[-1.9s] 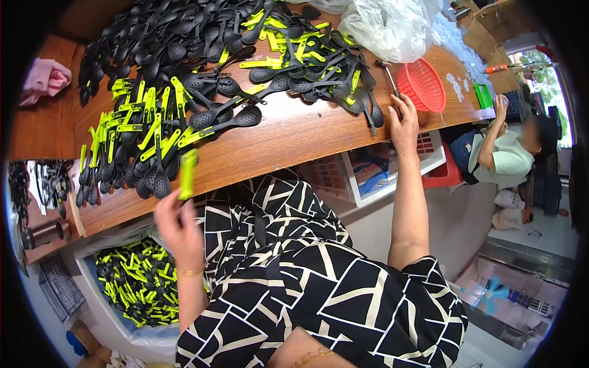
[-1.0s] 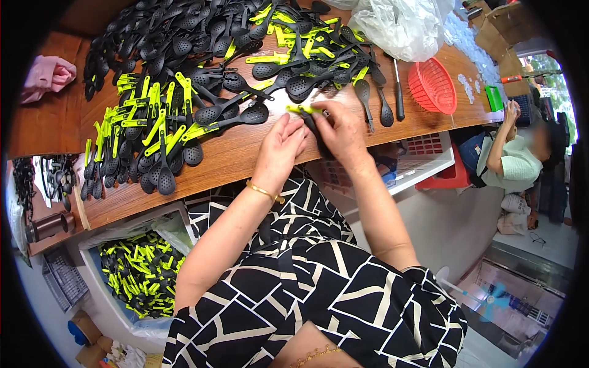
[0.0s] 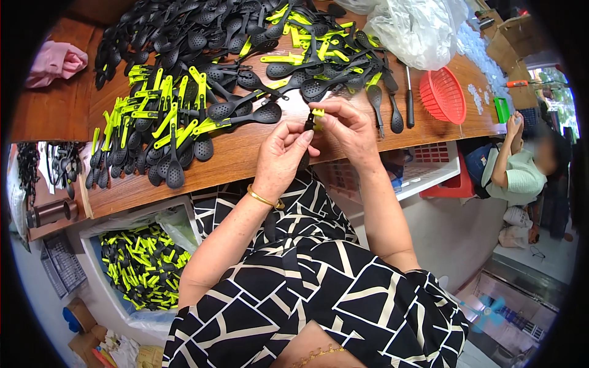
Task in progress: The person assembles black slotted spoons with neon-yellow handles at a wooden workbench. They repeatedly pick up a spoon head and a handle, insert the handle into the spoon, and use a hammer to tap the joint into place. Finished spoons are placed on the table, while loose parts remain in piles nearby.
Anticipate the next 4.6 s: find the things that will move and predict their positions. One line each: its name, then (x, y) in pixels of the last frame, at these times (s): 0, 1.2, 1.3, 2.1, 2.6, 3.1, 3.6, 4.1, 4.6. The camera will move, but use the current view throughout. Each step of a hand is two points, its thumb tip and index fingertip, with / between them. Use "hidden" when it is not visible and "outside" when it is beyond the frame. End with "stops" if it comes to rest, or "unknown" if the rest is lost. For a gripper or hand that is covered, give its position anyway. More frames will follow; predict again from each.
black slotted spoon head: (306, 147) (262, 192) (262, 192) (262, 171) (267, 172) (265, 175) stops
neon-yellow handle half: (318, 114) (288, 153) (288, 151) (268, 121) (266, 116) (270, 126) stops
neon-yellow handle half: hidden hidden hidden (274, 77) (264, 120) (310, 111) (317, 115) stops
left hand: (308, 134)/(309, 130) (276, 167)/(286, 166) (276, 167)/(285, 165) (266, 144)/(270, 137) (270, 144)/(272, 134) (270, 149)/(272, 143) (270, 151)/(272, 145) stops
right hand: (323, 117)/(315, 104) (294, 160)/(285, 152) (293, 159)/(285, 151) (281, 80)/(278, 53) (270, 121)/(269, 93) (320, 91)/(320, 85) (350, 59)/(352, 58) (354, 32)/(350, 29) (352, 35)/(355, 32)

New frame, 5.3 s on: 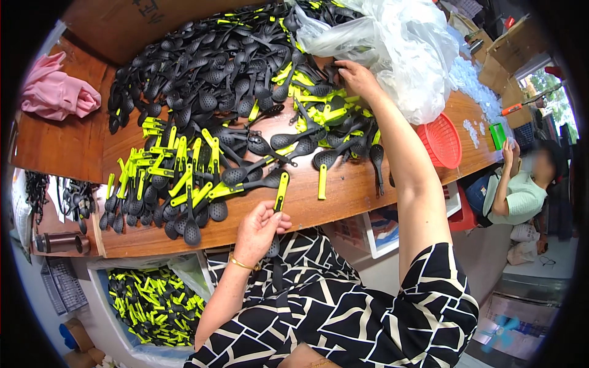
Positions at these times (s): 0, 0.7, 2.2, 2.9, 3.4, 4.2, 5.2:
black slotted spoon head: (274, 236) (274, 242) (274, 237) (279, 242) (271, 236) (265, 230) (257, 243)
neon-yellow handle half: (282, 191) (282, 201) (279, 192) (282, 196) (267, 187) (277, 214) (272, 230)
neon-yellow handle half: hidden hidden (333, 115) (304, 223) (300, 211) (277, 214) (271, 228)
neon-yellow handle half: hidden hidden (319, 127) (309, 165) stops
large translucent plastic bag: (403, 55) (418, 44) (409, 69) stops
left hand: (280, 214)/(281, 206) (280, 223)/(280, 214) (279, 214)/(279, 207) (282, 217)/(286, 209) (271, 211)/(274, 201) (277, 222)/(279, 214) (271, 237)/(267, 222)
right hand: (339, 70)/(336, 62) (372, 55)/(370, 54) (334, 134)/(327, 135) (304, 211)/(296, 208) (291, 212)/(282, 202) (285, 215)/(286, 206) (290, 225)/(278, 223)

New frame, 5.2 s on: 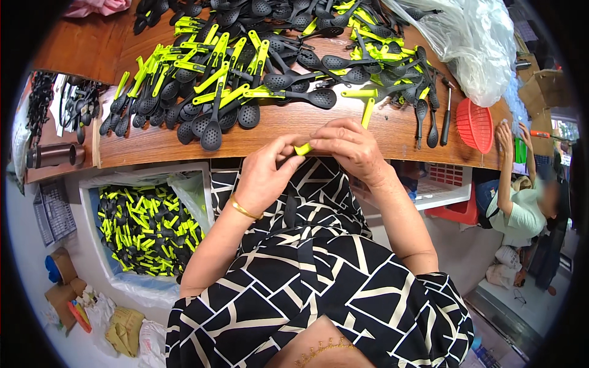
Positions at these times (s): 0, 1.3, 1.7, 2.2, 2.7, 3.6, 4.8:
small hammer with black grip: (448, 110) (448, 108) (436, 112) (347, 148) (422, 116) (446, 116) (446, 116)
black slotted spoon head: (283, 161) (277, 177) (283, 178) (280, 177) (201, 204) hidden hidden
neon-yellow handle half: (304, 147) (291, 140) (296, 135) (295, 138) (191, 171) hidden hidden
left hand: (301, 158)/(301, 140) (288, 164)/(295, 164) (289, 164)/(297, 162) (289, 161)/(294, 161) (203, 195)/(203, 187) (315, 141)/(317, 135) (375, 85)/(382, 77)
right hand: (325, 149)/(315, 142) (445, 117)/(452, 113) (434, 144)/(439, 123) (367, 172)/(367, 150) (420, 147)/(423, 131) (395, 93)/(393, 80) (372, 8)/(373, 1)

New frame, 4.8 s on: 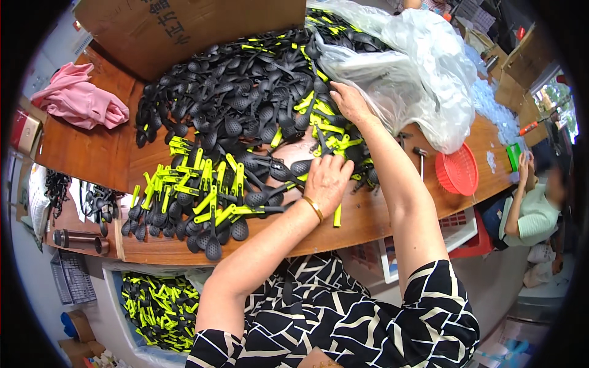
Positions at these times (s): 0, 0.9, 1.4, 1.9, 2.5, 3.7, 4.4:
large translucent plastic bag: (414, 74) (419, 63) (424, 62) (431, 65) (433, 70) (420, 77) (420, 77)
left hand: (343, 176)/(348, 166) (333, 162)/(338, 147) (317, 121)/(322, 110) (317, 115)/(323, 104) (351, 74)/(347, 68) (316, 135)/(325, 125) (302, 135)/(306, 123)
right hand: (331, 92)/(331, 82) (360, 52)/(364, 43) (368, 67)/(366, 67) (383, 71)/(376, 57) (367, 61)/(367, 55) (379, 108)/(379, 106) (368, 119)/(360, 105)

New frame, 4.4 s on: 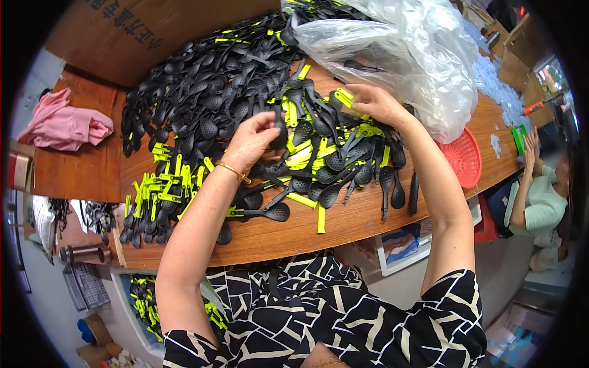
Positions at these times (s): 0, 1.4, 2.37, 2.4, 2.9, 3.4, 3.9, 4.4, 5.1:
black slotted spoon head: (278, 129) (284, 191) (279, 209) (278, 208) (246, 220) (215, 221) (228, 209) (245, 218) (252, 256)
neon-yellow handle half: hidden (349, 94) (295, 187) (295, 188) (255, 180) (220, 173) (227, 159) (244, 162) (251, 201)
neon-yellow handle half: hidden hidden hidden hidden hidden (273, 32) (284, 50) (256, 173) (244, 224)
neon-yellow handle half: hidden hidden hidden hidden hidden hidden (300, 45) (318, 183) hidden
left hand: (279, 130)/(284, 116) (285, 189)/(290, 174) (286, 207)/(288, 191) (285, 208)/(287, 191) (255, 198)/(266, 191) (217, 202)/(221, 192) (228, 186)/(229, 177) (249, 197)/(248, 180) (258, 236)/(259, 221)
right hand: (354, 105)/(345, 90) (354, 98)/(357, 92) (299, 186)/(301, 174) (299, 187)/(302, 175) (266, 190)/(256, 185) (279, 35)/(269, 28) (293, 50)/(291, 44) (261, 181)/(242, 163) (255, 223)/(244, 215)

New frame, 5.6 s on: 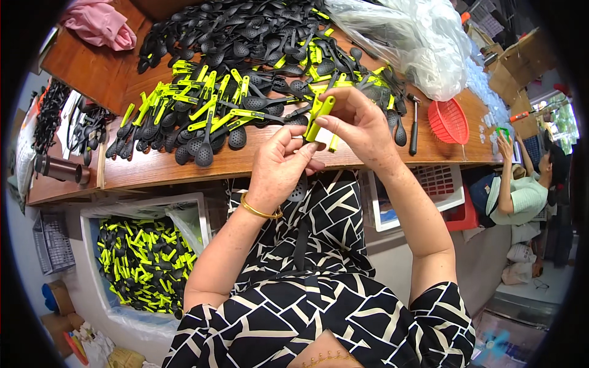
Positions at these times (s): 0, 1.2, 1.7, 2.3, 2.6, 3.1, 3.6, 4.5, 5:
small hammer with black grip: (415, 123) (415, 123) (415, 123) (415, 123) (415, 123) (415, 123) (415, 123) (360, 150) (314, 171)
black slotted spoon head: (300, 173) (310, 159) (311, 160) (302, 165) (306, 169) (301, 172) (297, 214) (275, 198) (276, 196)
neon-yellow handle half: (314, 115) (328, 111) (331, 105) (321, 123) (326, 127) (321, 147) (326, 193) hidden hidden
neon-yellow handle half: (320, 119) (332, 107) (348, 98) (329, 121) (331, 127) (324, 146) (327, 194) (281, 157) (283, 156)
left hand: (314, 143)/(315, 132) (325, 129)/(326, 126) (325, 133)/(326, 123) (319, 141)/(319, 135) (325, 150)/(324, 143) (314, 167)/(314, 164) (301, 211)/(320, 212) (285, 178)/(290, 176) (285, 176)/(290, 177)
right hand: (320, 121)/(321, 101) (334, 109)/(328, 93) (357, 95)/(348, 77) (332, 121)/(328, 105) (334, 126)/(330, 109) (324, 148)/(320, 122) (338, 196)/(324, 184) (370, 172)/(369, 154) (342, 180)/(334, 162)

